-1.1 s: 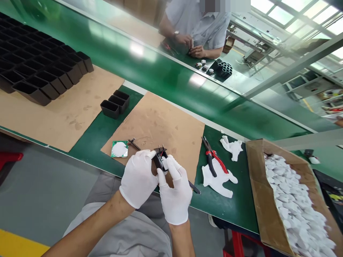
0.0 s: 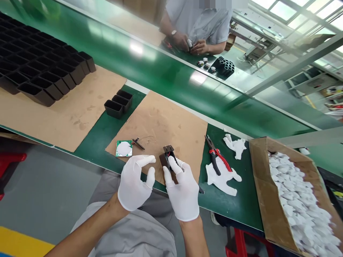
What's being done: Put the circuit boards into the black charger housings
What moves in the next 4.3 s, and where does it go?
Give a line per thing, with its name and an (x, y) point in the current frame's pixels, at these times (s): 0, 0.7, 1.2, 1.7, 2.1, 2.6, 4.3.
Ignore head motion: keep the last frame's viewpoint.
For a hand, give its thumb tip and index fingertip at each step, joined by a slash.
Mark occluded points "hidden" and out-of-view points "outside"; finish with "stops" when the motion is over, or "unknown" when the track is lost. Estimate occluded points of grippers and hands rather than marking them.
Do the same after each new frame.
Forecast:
black charger housing with circuit board inside: (168, 160) (189, 164) (182, 158) (168, 158) (166, 157) (168, 157) hidden
left hand: (150, 165)/(154, 159) (152, 168)/(153, 159) (152, 169)/(152, 158) (154, 166)/(153, 156) (160, 165)/(160, 148) (159, 165)/(162, 150) (159, 168)/(160, 156)
right hand: (167, 167)/(168, 155) (194, 171)/(180, 154) (179, 166)/(187, 159) (167, 165)/(178, 155) (166, 165)/(171, 155) (166, 164)/(167, 153) unknown

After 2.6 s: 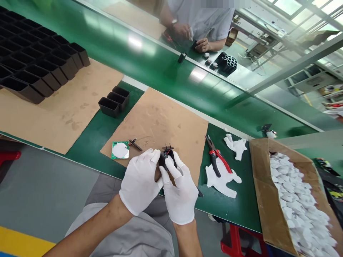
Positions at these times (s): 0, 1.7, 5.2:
black charger housing with circuit board inside: (166, 160) hidden (111, 39)
green circuit board with black plug cover: (121, 150) (121, 150) (203, 150)
black charger housing: (109, 107) (109, 107) (180, 144)
left hand: (157, 167)/(160, 151) (157, 170)/(158, 158) (178, 157)/(186, 136)

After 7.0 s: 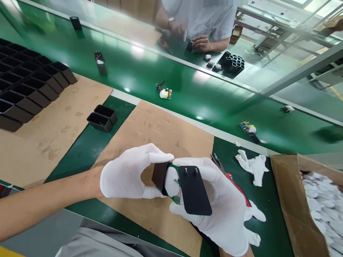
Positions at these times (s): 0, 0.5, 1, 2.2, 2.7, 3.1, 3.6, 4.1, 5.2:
green circuit board with black plug cover: (174, 182) (173, 179) (192, 164) (181, 157) stops
black charger housing: (161, 178) (160, 176) (163, 164) (164, 162) (163, 162) (167, 179) (163, 179) (161, 179) (167, 178)
green circuit board with black plug cover: (249, 129) (249, 129) (249, 129) (209, 108) (212, 103) (207, 117) (183, 184) (172, 181) (164, 178)
left hand: (164, 189)/(175, 161) (165, 190)/(173, 160) (162, 176)/(166, 156) (162, 174)/(166, 155) (162, 174)/(166, 152) (165, 193)/(173, 165) (164, 191)/(174, 165) (159, 189)/(178, 168) (168, 193)/(172, 163)
right hand: (165, 197)/(179, 169) (165, 193)/(177, 170) (187, 164)/(193, 156) (205, 115)/(205, 108) (209, 100)/(205, 109) unknown

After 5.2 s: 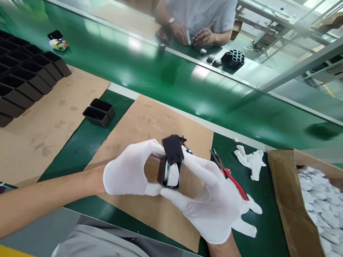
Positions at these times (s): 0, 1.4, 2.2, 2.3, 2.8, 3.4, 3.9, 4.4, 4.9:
black charger housing: (169, 173) (180, 192) (188, 219) (179, 204) (148, 182) (148, 182) (144, 183) (145, 180) (147, 185)
green circuit board with black plug cover: (172, 175) hidden (217, 218) (200, 202) (151, 182) (150, 182) (147, 184) (147, 179) (150, 185)
left hand: (169, 189)/(173, 159) (176, 208)/(187, 181) (144, 234)/(138, 181) (114, 186)/(117, 160) (113, 173)/(118, 164) (140, 189)/(134, 168) (130, 187)/(126, 164) (129, 185)/(124, 165) (122, 184)/(115, 163)
right hand: (163, 182)/(182, 154) (189, 190)/(173, 159) (197, 240)/(216, 223) (178, 215)/(193, 216) (149, 190)/(163, 172) (150, 189)/(160, 179) (145, 191)/(150, 175) (144, 192)/(140, 174) (149, 190)/(150, 172)

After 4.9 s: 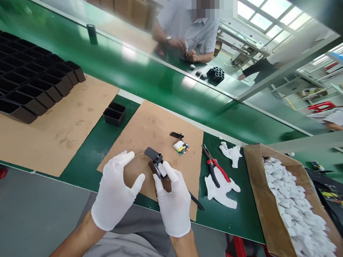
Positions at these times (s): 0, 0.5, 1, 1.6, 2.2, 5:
green circuit board with black plug cover: (181, 148) (181, 148) (181, 148) (181, 148) (181, 148) (201, 169)
black charger housing: (159, 169) (158, 169) (157, 168) (187, 170) (181, 171) (181, 93)
green circuit board with black plug cover: (161, 169) (161, 168) (161, 167) hidden hidden (183, 91)
black charger housing: (113, 117) (113, 117) (113, 117) (113, 117) (113, 117) (182, 161)
left hand: (139, 169)/(133, 153) (140, 170)/(136, 153) (129, 169)/(134, 160) (132, 171)/(134, 162) (132, 170)/(132, 162) (175, 169)/(191, 146)
right hand: (160, 174)/(161, 159) (157, 176)/(160, 164) (156, 174)/(161, 160) (187, 173)/(178, 160) (174, 175)/(176, 165) (208, 177)/(210, 148)

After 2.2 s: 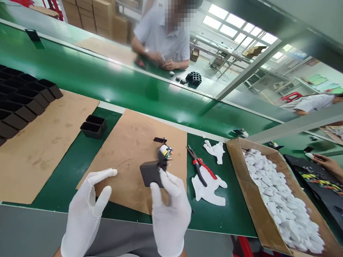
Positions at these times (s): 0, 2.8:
green circuit board with black plug cover: (166, 151) (176, 171)
black charger housing: (152, 174) (152, 99)
black charger housing: (92, 130) (158, 163)
left hand: (111, 181)/(112, 172) (154, 173)/(166, 148)
right hand: (154, 179)/(156, 168) (185, 176)/(187, 147)

